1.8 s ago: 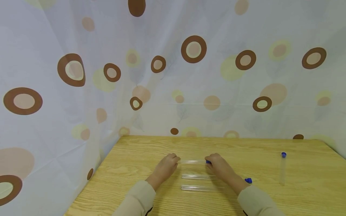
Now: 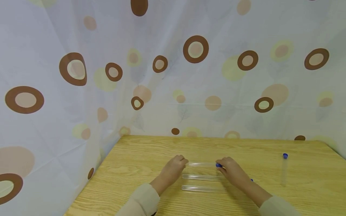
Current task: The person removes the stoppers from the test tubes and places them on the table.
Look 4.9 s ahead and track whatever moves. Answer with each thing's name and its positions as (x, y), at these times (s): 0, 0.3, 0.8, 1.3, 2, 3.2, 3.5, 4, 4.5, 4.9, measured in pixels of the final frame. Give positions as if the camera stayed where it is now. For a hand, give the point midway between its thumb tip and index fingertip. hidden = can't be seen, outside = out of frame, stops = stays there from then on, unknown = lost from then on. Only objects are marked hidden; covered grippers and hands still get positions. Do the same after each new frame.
clear test tube: (201, 164) (202, 166) (205, 169) (208, 170) (211, 172) (215, 178) (216, 179) (218, 181) stops
blue stopper: (219, 165) (221, 167) (224, 170) (228, 172) (232, 175) (238, 180) (239, 182) (240, 184) stops
left hand: (190, 162) (191, 164) (194, 166) (196, 167) (199, 171) (203, 176) (203, 177) (204, 179) stops
right hand: (219, 166) (220, 167) (224, 169) (227, 170) (231, 172) (237, 179) (238, 181) (239, 182) stops

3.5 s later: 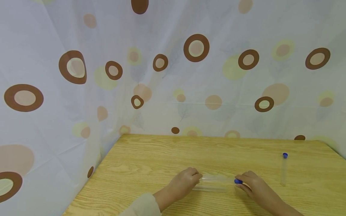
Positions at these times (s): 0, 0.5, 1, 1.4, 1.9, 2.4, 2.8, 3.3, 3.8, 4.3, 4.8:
clear test tube: (216, 178) (217, 180) (218, 182) (218, 182) (218, 183) (219, 183) (219, 183) (218, 183) (218, 185) stops
blue stopper: (238, 181) (240, 183) (241, 185) (241, 185) (242, 185) (242, 186) (242, 185) (242, 186) (242, 188) (241, 190) (241, 192)
right hand: (238, 180) (239, 181) (239, 183) (240, 183) (240, 185) (239, 184) (239, 184) (239, 185) (239, 187) (239, 189) (239, 190)

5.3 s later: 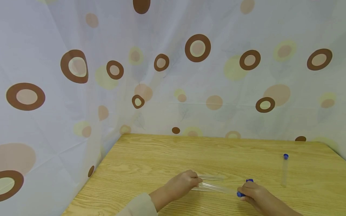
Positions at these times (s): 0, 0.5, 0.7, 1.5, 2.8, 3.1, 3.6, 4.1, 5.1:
clear test tube: (216, 188) (217, 183) (217, 183) (218, 181) (217, 182) (216, 181) (214, 176) (211, 172) (207, 166)
blue stopper: (241, 194) (241, 187) (242, 186) (242, 186) (243, 186) (244, 185) (244, 180) (246, 175) (246, 170)
left hand: (203, 181) (203, 179) (203, 179) (203, 178) (204, 178) (203, 178) (202, 173) (201, 169) (197, 163)
right hand: (239, 193) (239, 186) (240, 185) (240, 184) (242, 186) (244, 185) (243, 178) (244, 174) (245, 170)

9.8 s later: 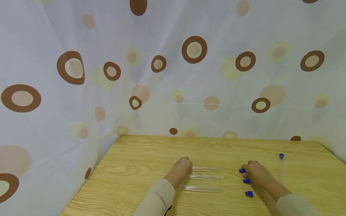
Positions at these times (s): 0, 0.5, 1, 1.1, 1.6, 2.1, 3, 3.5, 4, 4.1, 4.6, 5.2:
clear test tube: (281, 172) (281, 172) (281, 172) (281, 172) (281, 172) (281, 172) (281, 172) (281, 172) (281, 172) (281, 172) (285, 175) (286, 178)
blue stopper: (282, 156) (282, 156) (282, 156) (282, 156) (282, 156) (282, 156) (282, 156) (282, 156) (282, 156) (282, 156) (291, 161) (301, 167)
left hand: (193, 168) (197, 166) (204, 163) (205, 162) (211, 161) (222, 164) (245, 174) (258, 181) (265, 188) stops
right hand: (243, 170) (247, 170) (256, 170) (257, 170) (267, 171) (275, 170) (282, 172) (282, 170) (280, 171) (280, 172) (281, 174) (282, 178)

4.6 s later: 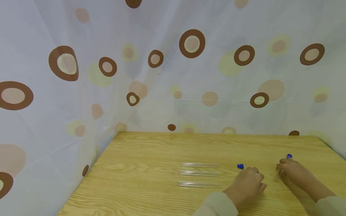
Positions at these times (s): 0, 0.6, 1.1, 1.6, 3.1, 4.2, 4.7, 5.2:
clear test tube: (282, 170) (284, 173) (286, 177) (289, 180) (271, 178) (259, 179) (249, 177) (246, 174)
blue stopper: (289, 157) (298, 162) (308, 171) (318, 182) (297, 180) (287, 182) (278, 180) (269, 177)
left hand: (264, 182) (263, 181) (264, 182) (260, 181) (253, 176) (247, 177) (242, 175) (238, 171)
right hand: (279, 169) (280, 173) (282, 176) (283, 180) (261, 174) (249, 175) (251, 174) (257, 173)

